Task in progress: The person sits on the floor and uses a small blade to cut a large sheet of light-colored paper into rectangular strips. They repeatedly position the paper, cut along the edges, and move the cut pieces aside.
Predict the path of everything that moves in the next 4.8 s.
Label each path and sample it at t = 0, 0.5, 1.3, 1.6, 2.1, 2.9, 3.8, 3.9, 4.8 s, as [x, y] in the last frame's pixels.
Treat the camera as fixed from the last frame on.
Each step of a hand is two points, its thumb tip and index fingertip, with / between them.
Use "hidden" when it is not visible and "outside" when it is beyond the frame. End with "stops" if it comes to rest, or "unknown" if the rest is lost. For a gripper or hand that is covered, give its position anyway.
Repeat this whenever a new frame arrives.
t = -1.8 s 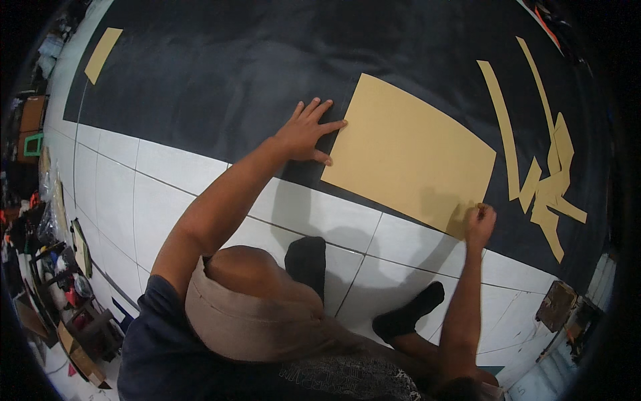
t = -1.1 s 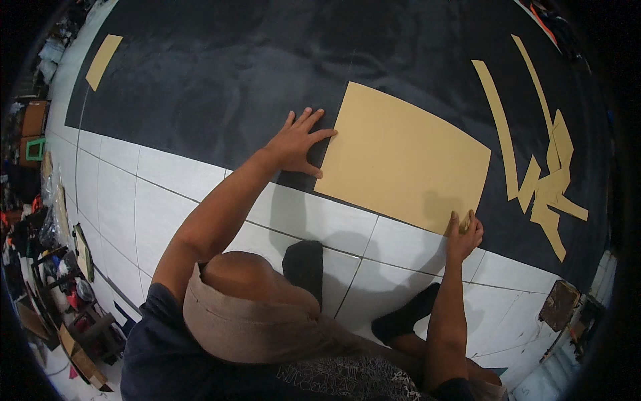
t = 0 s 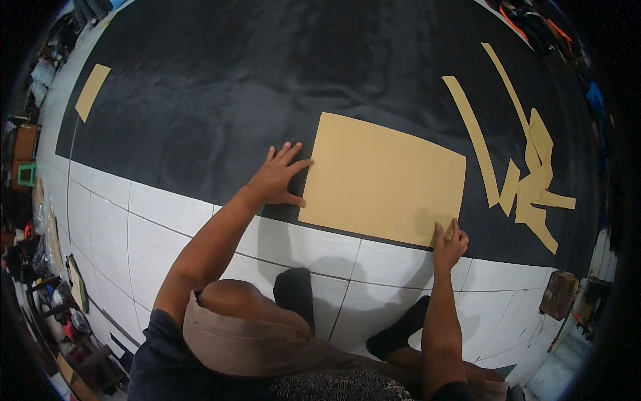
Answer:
thin pen-like blade tool: [450, 232] [465, 230] [463, 239] stops
left hand: [300, 208]/[310, 162] [293, 202]/[303, 158] [300, 204]/[310, 157] [300, 205]/[311, 159] [300, 205]/[311, 159] [301, 204]/[312, 158] [297, 204]/[307, 160] [298, 204]/[309, 159] [337, 191]/[337, 155]
right hand: [438, 227]/[455, 221] [458, 225]/[465, 227] [453, 235]/[462, 234] stops

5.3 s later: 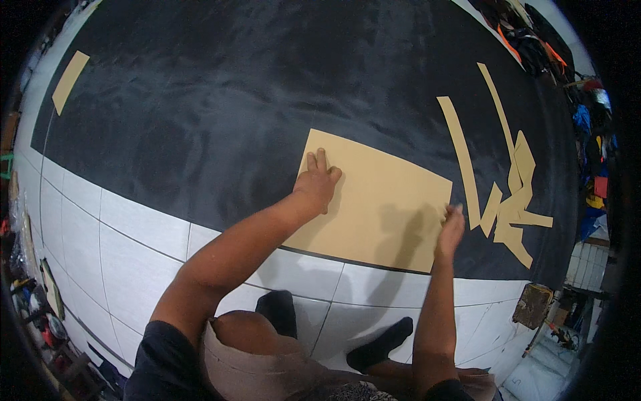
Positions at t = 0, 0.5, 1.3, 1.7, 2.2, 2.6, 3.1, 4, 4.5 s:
thin pen-like blade tool: [450, 212] [340, 128] [349, 137] [356, 122] [333, 131] [329, 128] [347, 137] [398, 155] [412, 162]
left hand: [320, 208]/[332, 169] [326, 207]/[337, 159] [328, 208]/[339, 170] [328, 209]/[340, 171] [324, 206]/[336, 161] [325, 202]/[336, 164] [324, 210]/[338, 169] [329, 198]/[354, 174] [351, 212]/[362, 180]
right hand: [455, 210]/[447, 209] [331, 127]/[329, 127] [345, 128]/[349, 118] [346, 123]/[343, 128] [331, 126]/[329, 126] [327, 127]/[327, 125] [346, 136]/[345, 134] [394, 154]/[394, 153] [411, 160]/[409, 158]

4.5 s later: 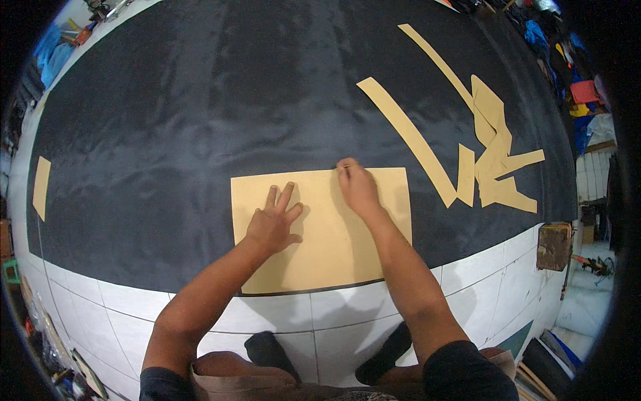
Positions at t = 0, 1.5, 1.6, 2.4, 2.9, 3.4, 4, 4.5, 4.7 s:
thin pen-like blade tool: [345, 167] [409, 166] [409, 166] [408, 192] [411, 225] [411, 251] [413, 268] [266, 289] [251, 294]
left hand: [299, 242]/[300, 207] [314, 249]/[337, 209] [314, 249]/[338, 209] [316, 247]/[340, 208] [316, 241]/[344, 208] [315, 240]/[357, 223] [314, 239]/[357, 222] [324, 240]/[366, 224] [323, 240]/[365, 223]
right hand: [341, 166]/[342, 164] [407, 165]/[407, 165] [406, 165]/[406, 165] [409, 196]/[408, 193] [413, 228]/[411, 225] [413, 254]/[412, 250] [414, 271]/[416, 265] [263, 294]/[262, 286] [249, 297]/[249, 292]

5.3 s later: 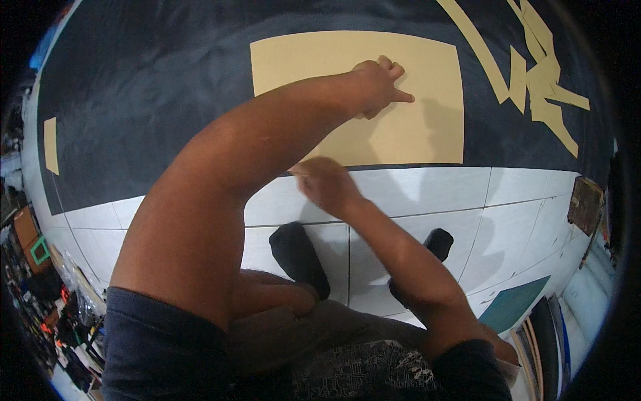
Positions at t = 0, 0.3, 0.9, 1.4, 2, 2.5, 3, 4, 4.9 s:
large tan paper sheet: [361, 99] [359, 99] [364, 100] [368, 102] [373, 103] [370, 102] [369, 99] [284, 32] [289, 30]
wide long tan paper strip: [478, 44] [478, 44] [478, 44] [478, 44] [478, 44] [478, 44] [478, 44] [478, 44] [465, 20]
thin pen-like blade tool: [298, 173] [320, 171] [387, 166] [446, 167] [473, 171] [419, 165] [405, 154] [534, 4] [471, 54]
left hand: [363, 112]/[410, 100] [365, 110]/[411, 99] [363, 113]/[413, 99] [358, 114]/[409, 99] [355, 111]/[407, 98] [355, 111]/[408, 98] [349, 110]/[401, 96] [276, 54]/[264, 36] [195, 119]/[188, 96]
right hand: [303, 178]/[300, 172] [322, 179]/[320, 171] [386, 171]/[383, 162] [441, 167]/[441, 163] [468, 168]/[466, 165] [415, 174]/[418, 164] [404, 161]/[402, 156] [528, 7]/[529, 4] [463, 61]/[464, 49]

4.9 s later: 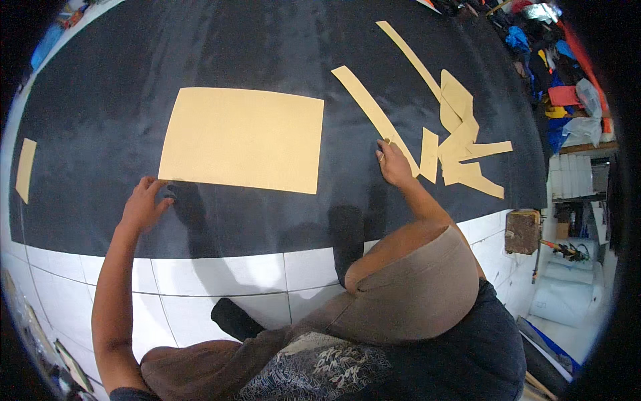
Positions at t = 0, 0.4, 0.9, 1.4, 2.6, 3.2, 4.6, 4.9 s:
large tan paper sheet: [243, 139] [248, 139] [211, 122] [133, 175] stops
wide long tan paper strip: [380, 118] [408, 115] [412, 114] [296, 136] [293, 142] [292, 147] [280, 145] [282, 146]
thin pen-like blade tool: [386, 144] [410, 134] [405, 127] [331, 148] [336, 151] [356, 146] [376, 133] [378, 135]
left hand: [168, 201]/[163, 180] [217, 190]/[207, 165] [206, 163]/[180, 159] [197, 175]/[183, 170] [261, 145]/[243, 136] [260, 151]/[235, 141] [250, 153]/[224, 141] [252, 151]/[225, 137]
right hand: [378, 152]/[380, 141] [399, 131]/[407, 125] [396, 126]/[401, 118] [327, 160]/[322, 145] [333, 165]/[326, 157] [347, 155]/[345, 142] [357, 143]/[368, 125] [359, 144]/[369, 127]

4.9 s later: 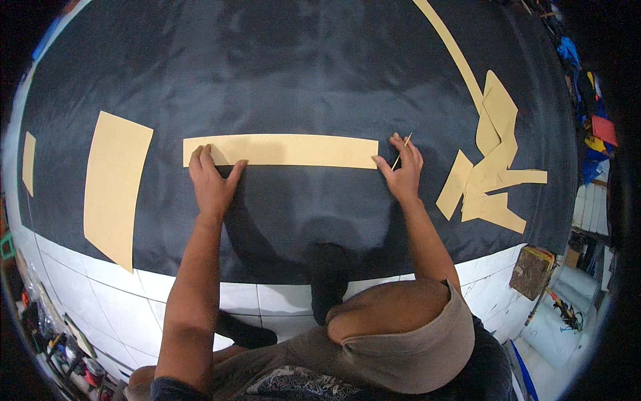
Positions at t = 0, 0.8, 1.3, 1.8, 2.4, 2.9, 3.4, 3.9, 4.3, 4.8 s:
thin pen-like blade tool: [402, 151] [401, 150] [406, 151] [406, 150] [297, 76] [216, 135] [200, 132] [216, 133] [221, 135] [258, 135]
left hand: [240, 162]/[208, 145] [244, 163]/[208, 145] [252, 160]/[205, 143] [259, 163]/[208, 142] [258, 160]/[207, 143] [244, 152]/[215, 135] [258, 158]/[206, 132] [258, 162]/[207, 139] stops
right hand: [376, 159]/[392, 139] [378, 159]/[393, 138] [384, 158]/[398, 138] [386, 154]/[401, 134] [279, 77]/[273, 77] [209, 138]/[210, 134] [197, 134]/[196, 131] [215, 138]/[215, 132] [226, 138]/[223, 133] [261, 137]/[259, 133]

